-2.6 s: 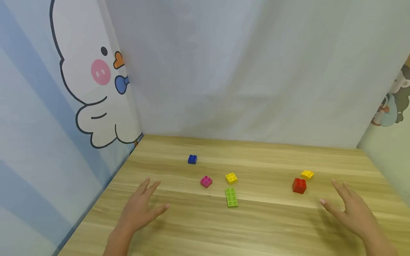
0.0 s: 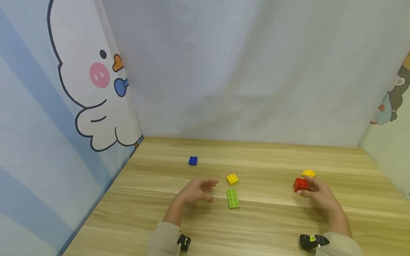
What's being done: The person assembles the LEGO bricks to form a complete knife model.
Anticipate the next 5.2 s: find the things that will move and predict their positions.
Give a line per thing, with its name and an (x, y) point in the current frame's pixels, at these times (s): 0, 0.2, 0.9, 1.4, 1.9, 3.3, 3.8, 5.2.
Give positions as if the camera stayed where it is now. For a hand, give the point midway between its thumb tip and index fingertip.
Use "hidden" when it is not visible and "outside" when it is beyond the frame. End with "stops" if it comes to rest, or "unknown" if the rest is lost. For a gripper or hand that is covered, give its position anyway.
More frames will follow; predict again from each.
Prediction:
red square LEGO brick: (300, 186) (300, 185) (300, 186) (299, 186) (300, 186) (294, 189) (288, 188) (268, 189)
lime green flat LEGO plate: (233, 198) (233, 198) (233, 198) (236, 204) (238, 203) (238, 194) (234, 192) (233, 188)
left hand: (214, 186) (216, 187) (223, 189) (228, 195) (229, 197) (230, 190) (226, 189) (225, 186)
right hand: (292, 179) (293, 181) (293, 185) (293, 185) (293, 185) (287, 185) (282, 184) (262, 186)

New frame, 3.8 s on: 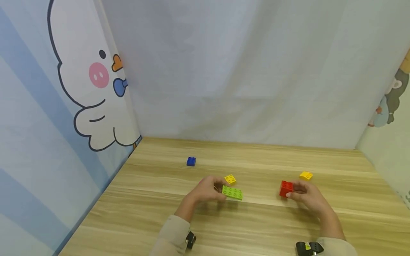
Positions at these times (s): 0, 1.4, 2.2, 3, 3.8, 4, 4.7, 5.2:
red square LEGO brick: (286, 188) (265, 190) (250, 190) (242, 195) (240, 198) stops
lime green flat LEGO plate: (232, 193) (231, 189) (234, 187) (237, 186) (240, 190) stops
left hand: (224, 189) (223, 187) (226, 185) (228, 184) (231, 186) (232, 186) (234, 188) (236, 187)
right hand: (279, 185) (260, 187) (246, 187) (239, 190) stops

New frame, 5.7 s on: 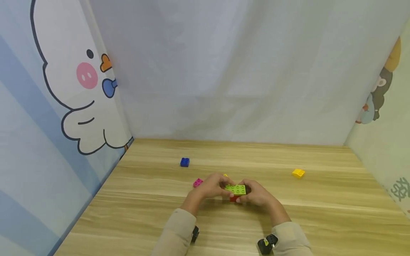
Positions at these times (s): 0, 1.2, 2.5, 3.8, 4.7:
left hand: (231, 187) (231, 187) (227, 185) (203, 179) (195, 178)

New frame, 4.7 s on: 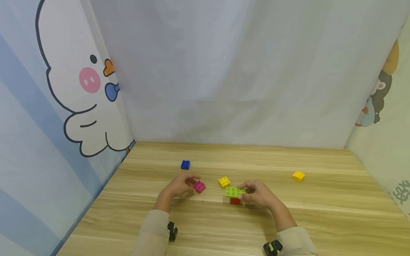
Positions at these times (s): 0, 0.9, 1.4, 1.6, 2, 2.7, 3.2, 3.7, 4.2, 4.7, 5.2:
magenta square LEGO brick: (199, 187) (201, 188) (202, 188) (202, 188) (202, 184) (205, 184) (208, 187) (212, 187) (218, 188) (223, 187) (230, 187)
left hand: (196, 181) (199, 184) (202, 185) (202, 185) (202, 182) (205, 182) (207, 183) (210, 184) (217, 185) (222, 184) (227, 182)

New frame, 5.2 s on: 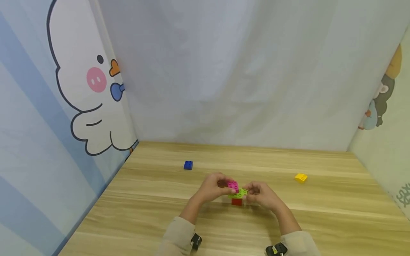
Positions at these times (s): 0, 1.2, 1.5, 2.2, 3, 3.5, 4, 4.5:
left hand: (231, 183) (235, 187) (235, 186) (234, 187) (228, 184) (222, 180) (220, 178) (221, 177)

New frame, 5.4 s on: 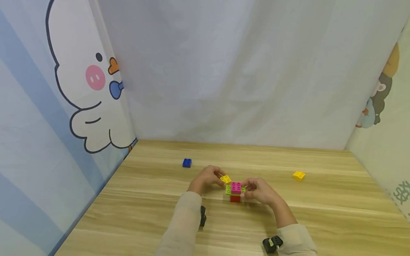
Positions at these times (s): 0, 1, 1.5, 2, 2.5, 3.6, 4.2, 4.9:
yellow square LEGO brick: (226, 179) (223, 173) (222, 174) (226, 175) (230, 179) (235, 182) stops
left hand: (222, 178) (220, 171) (220, 173) (223, 174) (227, 177) (232, 181) stops

